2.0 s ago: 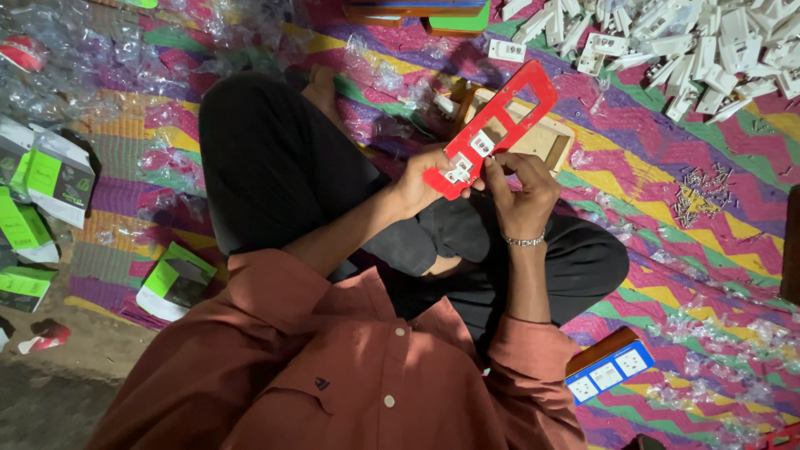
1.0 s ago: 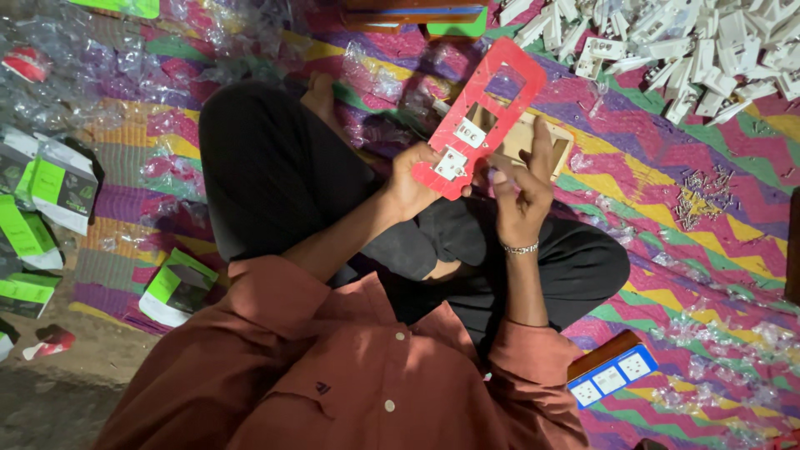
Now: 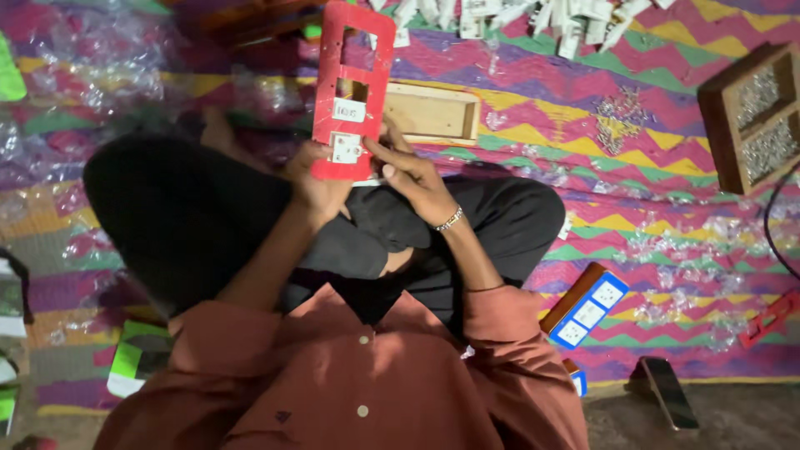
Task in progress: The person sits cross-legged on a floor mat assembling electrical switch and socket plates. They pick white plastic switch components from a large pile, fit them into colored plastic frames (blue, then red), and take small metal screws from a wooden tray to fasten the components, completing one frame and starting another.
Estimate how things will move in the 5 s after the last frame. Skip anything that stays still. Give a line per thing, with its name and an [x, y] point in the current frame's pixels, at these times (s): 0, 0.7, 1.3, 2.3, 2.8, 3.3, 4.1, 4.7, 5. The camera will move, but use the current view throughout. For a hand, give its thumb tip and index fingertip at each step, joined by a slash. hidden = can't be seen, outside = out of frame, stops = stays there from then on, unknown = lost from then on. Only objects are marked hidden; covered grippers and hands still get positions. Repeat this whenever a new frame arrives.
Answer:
red plastic switch plate with white fittings: [352, 91] [407, 129] [414, 135] [415, 139] [421, 129] [423, 129] [420, 129] [397, 118] [383, 112]
left hand: [331, 152]/[362, 125] [384, 176]/[391, 128] [391, 181]/[396, 137] [395, 181]/[404, 154] [393, 176]/[396, 144] [395, 174]/[408, 139] [401, 172]/[404, 153] [381, 167]/[392, 152] [374, 154]/[369, 137]
right hand: [390, 164]/[378, 139] [605, 118]/[613, 116] [523, 129]/[523, 127] [416, 161]/[438, 158] [417, 162]/[450, 131] [409, 170]/[420, 145] [410, 165]/[416, 153] [537, 140]/[535, 140] [623, 119]/[629, 115]

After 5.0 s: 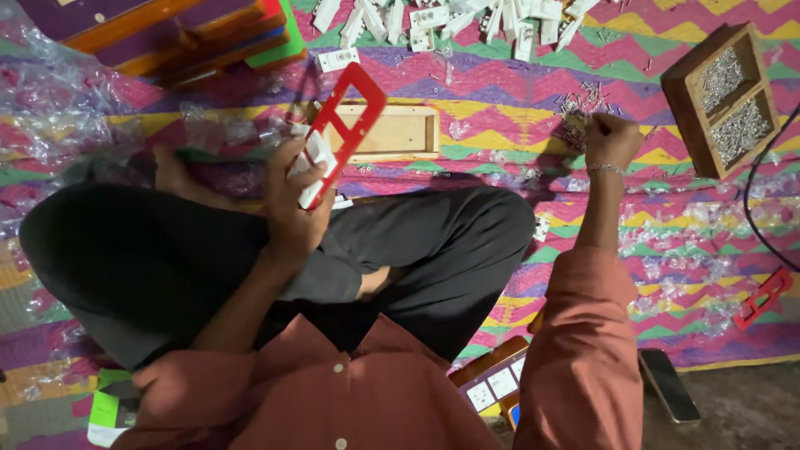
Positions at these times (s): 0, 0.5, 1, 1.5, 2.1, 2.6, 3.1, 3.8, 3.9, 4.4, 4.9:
red plastic switch plate with white fittings: [335, 138] [342, 137] [362, 142] [367, 146] [367, 144] [368, 139] stops
left hand: [332, 180]/[321, 166] [317, 175]/[319, 147] [339, 176]/[343, 151] [353, 177]/[354, 158] [354, 178]/[353, 155] stops
right hand: [591, 116]/[596, 111] [580, 115]/[586, 121] [453, 142]/[453, 134] [355, 162]/[359, 159] [354, 162]/[359, 156] [359, 164]/[362, 159] [358, 163]/[365, 160] [355, 158]/[362, 155] [353, 159]/[362, 155] [356, 162]/[362, 159] [357, 161]/[365, 161]

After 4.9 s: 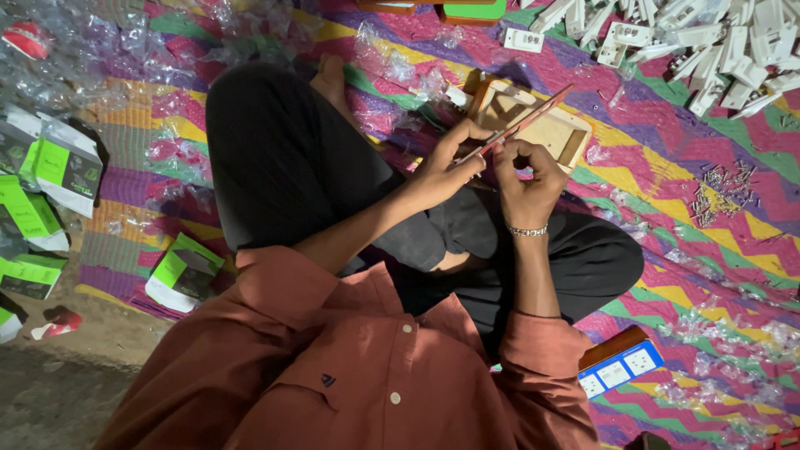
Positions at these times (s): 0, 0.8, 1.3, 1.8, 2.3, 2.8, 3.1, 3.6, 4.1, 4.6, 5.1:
red plastic switch plate with white fittings: [515, 126] [514, 129] [516, 125] [517, 128] [519, 128] [521, 133] [521, 136] [524, 138] [515, 127] [498, 129] [511, 126]
right hand: [501, 146]/[507, 149] [500, 148]/[509, 150] [498, 147]/[509, 148] [500, 150]/[507, 148] [506, 146]/[512, 146] [522, 147]/[511, 144] [521, 151]/[513, 148] [518, 148]/[514, 147] [502, 144]/[504, 141] [490, 141]/[496, 140] [544, 130]/[534, 142]

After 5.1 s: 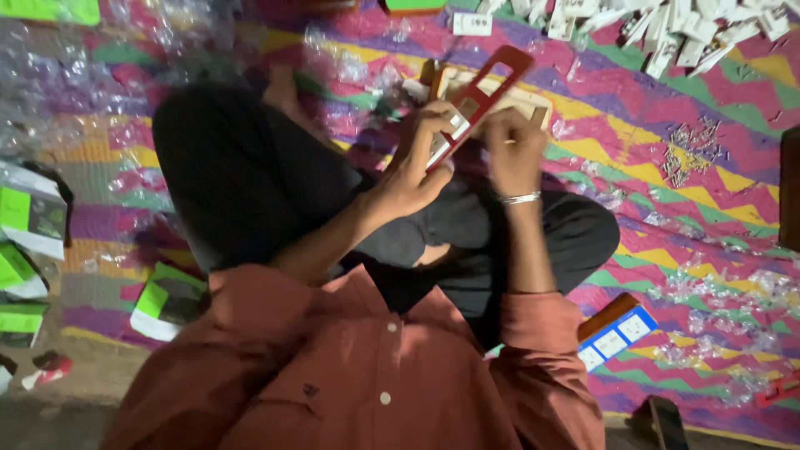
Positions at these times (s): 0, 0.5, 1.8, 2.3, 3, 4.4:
white plastic switch module: hidden hidden [472, 125] [460, 111] [460, 119] [464, 119]
left hand: [443, 163]/[449, 124] [434, 161]/[445, 96] [432, 166]/[457, 114] [429, 152]/[440, 93] [432, 145]/[435, 100] [438, 164]/[443, 98]
right hand: [505, 110]/[498, 123] [604, 51]/[611, 32] [476, 122]/[497, 109] [471, 126]/[489, 115] [478, 133]/[481, 136] [600, 123]/[605, 119]

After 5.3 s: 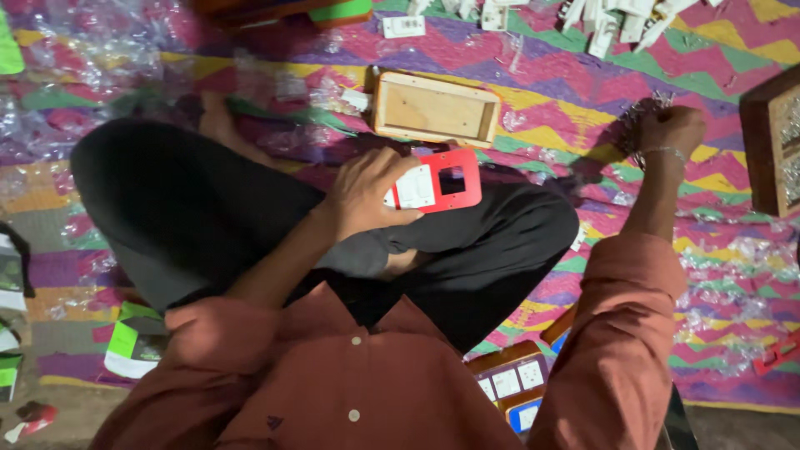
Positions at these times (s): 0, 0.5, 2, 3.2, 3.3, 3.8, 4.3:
red plastic switch plate with white fittings: [419, 184] [423, 183] [432, 179] [427, 180] [426, 170] [402, 124] [406, 129]
white plastic switch module: [424, 185] [428, 182] [429, 184] [427, 180] [427, 170] [403, 125] [410, 131]
left hand: [414, 213]/[415, 158] [417, 204]/[416, 162] [423, 208]/[419, 160] [414, 214]/[420, 162] [415, 206]/[418, 156] [374, 136]/[407, 133] [376, 136]/[414, 142]
right hand: [652, 104]/[658, 107] [658, 109]/[663, 100] [435, 180]/[430, 167] [653, 123]/[656, 115] [653, 120]/[655, 122] [560, 127]/[562, 125] [431, 142]/[430, 142]

